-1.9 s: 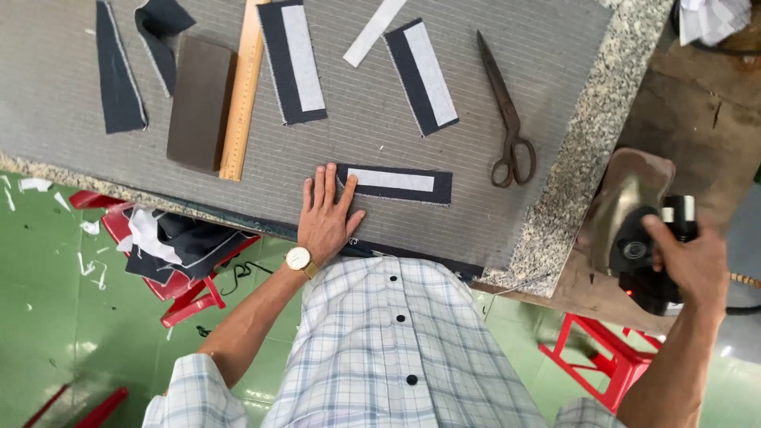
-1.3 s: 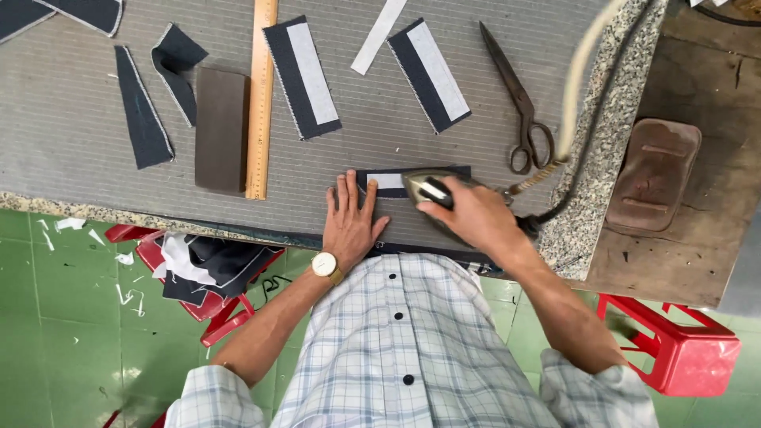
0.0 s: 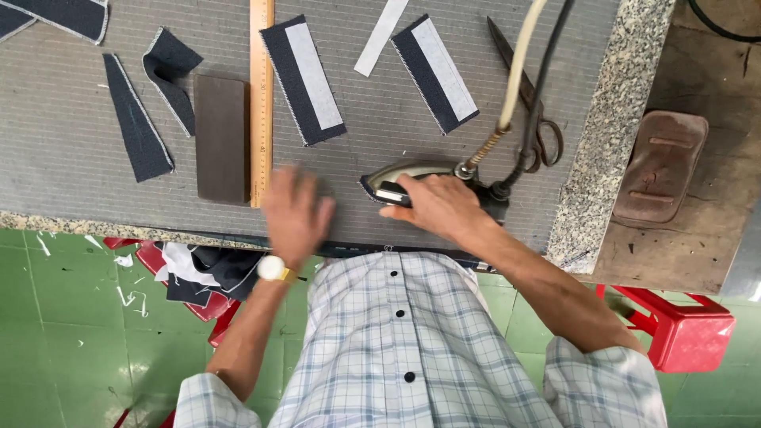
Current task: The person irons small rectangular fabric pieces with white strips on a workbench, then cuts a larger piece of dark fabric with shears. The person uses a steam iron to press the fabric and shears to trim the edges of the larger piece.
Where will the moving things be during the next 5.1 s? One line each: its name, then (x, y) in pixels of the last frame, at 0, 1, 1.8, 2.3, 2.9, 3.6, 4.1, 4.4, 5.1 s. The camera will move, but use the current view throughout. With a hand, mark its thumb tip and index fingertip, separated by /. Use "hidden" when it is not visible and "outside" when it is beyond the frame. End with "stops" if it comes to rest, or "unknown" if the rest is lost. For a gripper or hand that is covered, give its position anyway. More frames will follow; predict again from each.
steam iron with black handle: (428, 193) (461, 197) (522, 207) (634, 213) (675, 174) (688, 175) stops
dark fabric piece with curved end: (366, 184) (366, 184) (366, 184) (431, 185) (425, 186) (414, 182) stops
white interfacing strip: hidden (416, 188) (416, 188) (421, 185) (416, 180) (332, 144) (248, 117) (248, 129) (254, 129)
white interfacing strip: (380, 36) (380, 36) (380, 36) (380, 36) (380, 36) (380, 36) (380, 36) (380, 22) (442, 198)
dark brown pressing block: (222, 138) (256, 148) (220, 134) (219, 147) stops
left hand: (331, 200)/(314, 175) (275, 190)/(243, 160) (241, 167)/(214, 143) (387, 196)/(383, 188) (376, 185)/(375, 187) (305, 163)/(304, 160) (224, 124)/(201, 104) (263, 160)/(255, 148) (436, 209)/(428, 204)
right hand: (388, 215)/(403, 197) (420, 208)/(437, 196) (501, 202)/(517, 198) (644, 177)/(655, 202) (706, 129)/(719, 156) (431, 215)/(432, 192) (367, 90)/(368, 64) (362, 74)/(365, 72) (471, 203)/(472, 195)

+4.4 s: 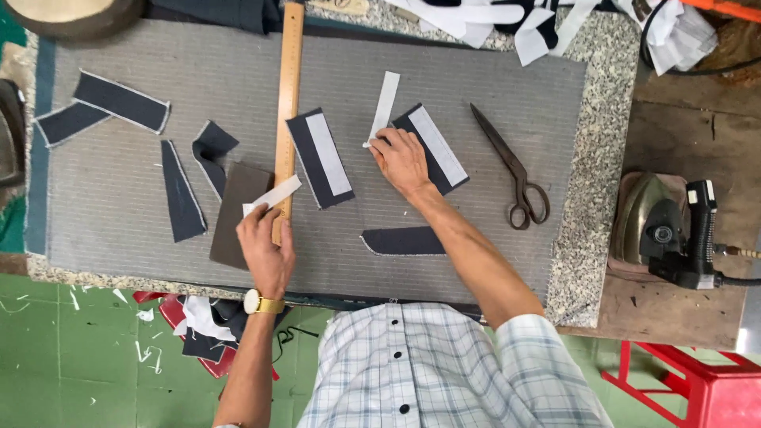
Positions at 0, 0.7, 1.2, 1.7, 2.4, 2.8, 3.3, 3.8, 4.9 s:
steam iron with black handle: (666, 231) (666, 231) (666, 231) (666, 231) (666, 231) (666, 231) (670, 239) (547, 269) (522, 266)
white interfacing strip: (384, 107) (450, 252) (415, 238) stops
left hand: (284, 220)/(278, 210) (437, 262)/(430, 257) (382, 241)/(376, 230) (419, 267)/(408, 241) (421, 270)/(411, 239) (426, 268)/(414, 239) (425, 271)/(414, 241) stops
right hand: (369, 148)/(372, 146) (470, 255)/(470, 249) (440, 238)/(443, 238) (442, 238)/(442, 237) (480, 233)/(484, 225) (689, 225)/(731, 212) (684, 222)/(693, 224) (529, 263)/(552, 250) (498, 261)/(520, 263)

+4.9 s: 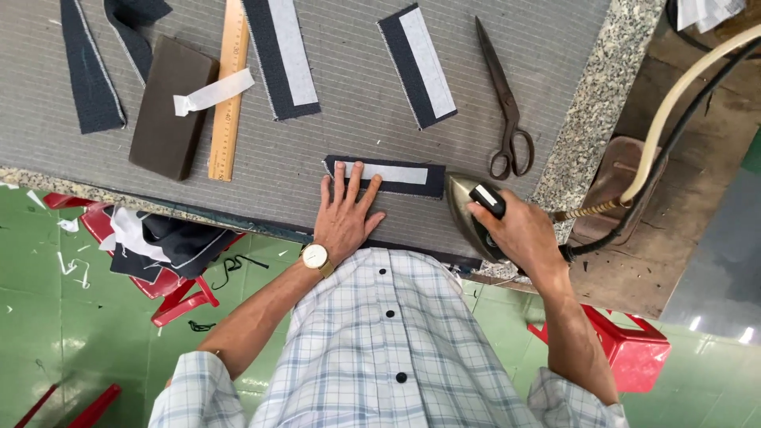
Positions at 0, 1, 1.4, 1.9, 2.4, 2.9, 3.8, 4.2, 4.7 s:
steam iron with black handle: (493, 216) (426, 184) (443, 192) (483, 214) (416, 186) (406, 185) (406, 184) (401, 181) (363, 169)
dark fabric piece with curved end: (386, 177) (359, 176) (369, 176) (385, 177) (348, 174) (342, 172) (345, 172) (340, 172) (358, 174)
white interfacing strip: (382, 172) (353, 171) (364, 171) (381, 174) (347, 170) (342, 170) (344, 170) (339, 169) (354, 171)
left hand: (384, 215)/(379, 176) (357, 206)/(349, 167) (347, 201)/(344, 165) (348, 202)/(345, 167) (343, 192)/(336, 160) (338, 174)/(332, 165) (338, 172)/(338, 164) (331, 172)/(329, 162) (238, 162)/(234, 157)
right hand: (468, 209)/(490, 214) (389, 196)/(411, 185) (410, 202)/(432, 199) (460, 209)/(484, 214) (377, 199)/(402, 192) (367, 199)/(391, 189) (368, 199)/(390, 187) (363, 198)/(386, 188) (319, 187)/(344, 178)

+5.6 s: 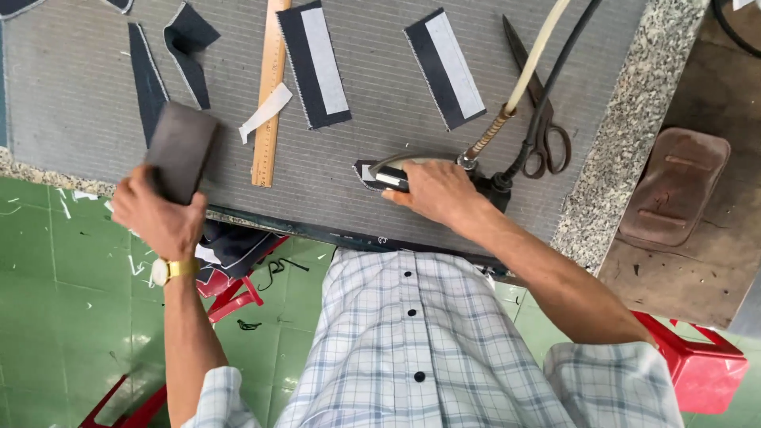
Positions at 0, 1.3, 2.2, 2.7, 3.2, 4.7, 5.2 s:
steam iron with black handle: (432, 180) (526, 221) (539, 218) (563, 234) (644, 95) (626, 72) (626, 72)
white interfacing strip: (266, 112) (266, 112) (272, 108) (333, 149) (456, 184) (413, 171) (398, 148)
dark brown pressing block: (180, 152) (355, 146) (183, 116) stops
large metal shears: (542, 107) (542, 107) (542, 107) (542, 107) (542, 107) (493, 198) (457, 224)
left hand: (198, 193)/(150, 171) (345, 181)/(336, 150) (257, 125)/(253, 124) (326, 165)/(324, 166) (438, 197)/(441, 191) (390, 187)/(393, 190) (383, 161)/(378, 159)
right hand: (384, 195)/(405, 175) (504, 220)/(530, 234) (522, 208)/(543, 210) (544, 220)/(567, 234) (625, 53)/(644, 79) (493, 248)/(483, 228) (477, 274)/(460, 249)

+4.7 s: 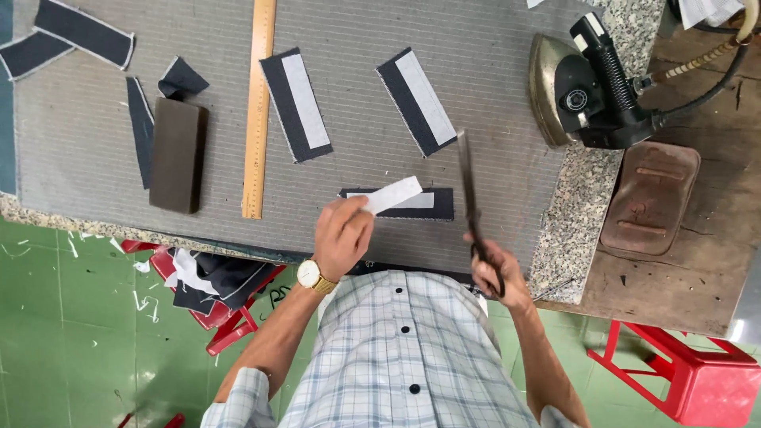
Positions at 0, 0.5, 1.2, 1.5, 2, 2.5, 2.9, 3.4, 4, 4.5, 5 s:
white interfacing strip: (391, 195) (377, 175) (374, 174) (376, 140) (376, 140) (380, 135) (391, 189) (324, 216) (300, 221) (347, 217) (392, 206)
large metal shears: (472, 216) (437, 243) (421, 240) (417, 239) (468, 135) (467, 92) stops
left hand: (369, 212)/(371, 214) (361, 188)/(357, 186) (352, 184)/(352, 182) (343, 191)/(343, 191) (322, 287)/(311, 296) (378, 152)/(376, 149) (376, 200)/(380, 202) (304, 226)/(314, 225) (285, 231)/(292, 227) (319, 223)/(328, 216) (366, 212)/(375, 207)
right hand: (475, 264)/(466, 245) (459, 291)/(443, 267) (434, 277)/(428, 246) (431, 275)/(424, 246) (451, 182)/(469, 156) (464, 142)/(471, 115) (415, 184)/(404, 165) (344, 201)/(340, 201) (318, 208)/(319, 207) (372, 198)/(362, 200) (416, 206)/(417, 191)

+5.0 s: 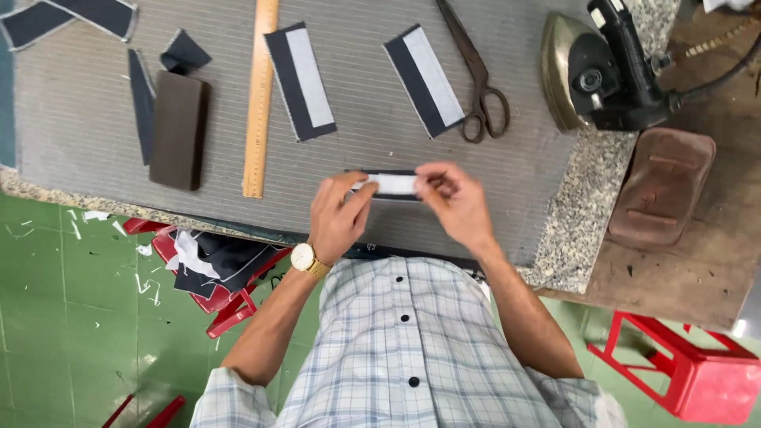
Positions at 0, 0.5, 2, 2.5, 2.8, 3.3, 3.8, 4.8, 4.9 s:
steam iron with black handle: (597, 74) (597, 74) (597, 74) (597, 74) (597, 74) (597, 74) (589, 69) (511, 206) (497, 210)
white interfacing strip: (394, 184) (439, 183) stops
white interfacing strip: (361, 185) (394, 177) (400, 172) (397, 172) (395, 172) (392, 171) (390, 172) (386, 178) (386, 179)
left hand: (366, 191)/(376, 186) (407, 208)/(416, 186) (431, 221)/(434, 185) stops
right hand: (419, 186)/(420, 170) (460, 182)/(466, 169) (451, 203)/(453, 182) (451, 203)/(452, 182) (451, 202)/(453, 182) (451, 199)/(454, 180) (594, 63)/outside (484, 205)/(505, 186) (474, 210)/(491, 191)

